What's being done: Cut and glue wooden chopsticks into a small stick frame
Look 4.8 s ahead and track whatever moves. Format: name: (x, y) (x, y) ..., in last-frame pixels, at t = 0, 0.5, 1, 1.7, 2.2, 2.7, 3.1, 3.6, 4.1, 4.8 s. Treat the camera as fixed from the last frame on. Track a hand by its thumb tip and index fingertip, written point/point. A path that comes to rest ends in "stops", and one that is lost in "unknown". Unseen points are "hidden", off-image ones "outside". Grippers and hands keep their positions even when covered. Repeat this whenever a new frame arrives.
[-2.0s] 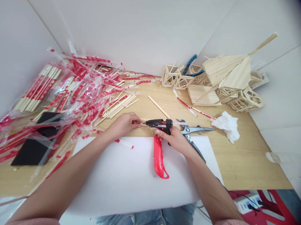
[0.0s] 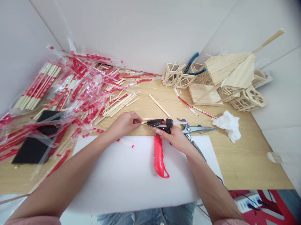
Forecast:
black hot glue gun: (161, 124) (162, 124) (164, 124) (166, 124) (166, 124) (167, 124) (169, 124) (171, 123) (175, 123) (180, 123)
right hand: (159, 131)/(159, 133) (160, 131)/(161, 135) (162, 131)/(166, 138) (163, 131)/(167, 138) (163, 131)/(167, 137) (165, 130)/(169, 138) (166, 130)/(170, 136) (169, 130)/(176, 140) (172, 129)/(179, 140) (178, 129)/(184, 140)

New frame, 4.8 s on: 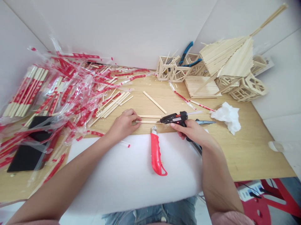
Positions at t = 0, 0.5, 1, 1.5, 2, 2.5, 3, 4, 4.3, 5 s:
black hot glue gun: (175, 119) (180, 118) (180, 119) (175, 119) (177, 118) (181, 118) (177, 119) (166, 120) (173, 120) (189, 110)
right hand: (173, 125)/(181, 136) (177, 125)/(185, 135) (178, 125)/(187, 136) (172, 125)/(181, 137) (175, 125)/(184, 137) (178, 124)/(187, 136) (175, 125)/(183, 136) (165, 126)/(172, 137) (171, 126)/(180, 138) (188, 117)/(190, 113)

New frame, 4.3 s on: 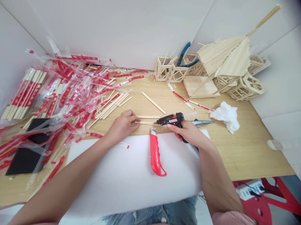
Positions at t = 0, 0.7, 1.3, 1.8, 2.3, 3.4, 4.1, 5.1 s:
black hot glue gun: (172, 120) (188, 110) (185, 116) (191, 122) stops
wooden chopstick piece: (148, 123) (148, 123) (148, 123) (148, 123) (148, 122) (148, 122) (147, 121) (146, 117)
left hand: (139, 123)/(140, 122) (139, 123)/(140, 122) (138, 124)/(139, 122) (138, 123)/(138, 122) (138, 123)/(138, 123) (135, 123)/(136, 122) (133, 122)/(132, 115) (135, 119)/(137, 116)
right hand: (170, 126)/(179, 138) (186, 117)/(188, 113) (191, 123)/(187, 113) (164, 123)/(161, 124) (163, 122)/(162, 124) (163, 122)/(162, 123) (162, 121)/(162, 123) (161, 117)/(161, 119)

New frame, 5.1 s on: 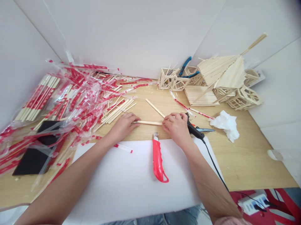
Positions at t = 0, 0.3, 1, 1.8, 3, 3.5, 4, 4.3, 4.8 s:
black hot glue gun: (192, 129) (192, 129) (192, 129) (192, 129) (189, 126) (197, 116) (167, 126) (166, 125) (164, 127)
right hand: (164, 123)/(164, 125) (164, 123)/(164, 125) (166, 125)/(164, 125) (165, 126)/(164, 126) (193, 134)/(195, 125) (188, 126)/(185, 126) (165, 135)/(165, 134) (163, 135)/(164, 136) (161, 136)/(162, 138)

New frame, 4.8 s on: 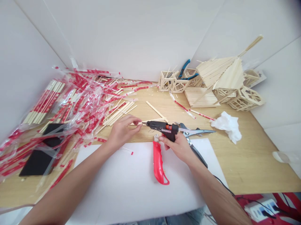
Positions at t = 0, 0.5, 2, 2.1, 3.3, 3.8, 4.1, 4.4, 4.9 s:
black hot glue gun: (163, 128) (164, 128) (168, 125) (169, 125) (175, 120) (179, 119) (180, 118) (182, 117) (166, 129)
wooden chopstick piece: (150, 121) (150, 121) (149, 118) (149, 118) (147, 115) (147, 114) (147, 113) (146, 113) (150, 116)
left hand: (140, 125)/(142, 122) (140, 125)/(142, 122) (138, 123)/(139, 120) (138, 123)/(139, 120) (136, 121)/(137, 118) (135, 120)/(136, 117) (134, 119)/(135, 117) (134, 119)/(135, 117) (137, 121)/(139, 119)
right hand: (160, 138)/(162, 140) (161, 138)/(162, 141) (164, 134)/(165, 137) (164, 134)/(166, 137) (170, 129)/(170, 132) (173, 127)/(173, 132) (174, 126)/(175, 133) (176, 124)/(179, 134) (162, 136)/(163, 140)

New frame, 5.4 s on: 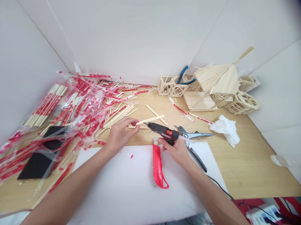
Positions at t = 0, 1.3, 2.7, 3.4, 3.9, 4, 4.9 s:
black hot glue gun: (164, 132) (171, 126) (186, 118) (188, 113) (206, 109) (215, 117) (221, 129)
wooden chopstick piece: (150, 119) (148, 117) (146, 115) (145, 117) (145, 115) (147, 117) (148, 118)
right hand: (161, 140)/(161, 143) (166, 134)/(166, 135) (181, 125)/(182, 126) (187, 117)/(188, 115) (204, 115)/(203, 114) (212, 121)/(210, 120) (224, 140)/(233, 137)

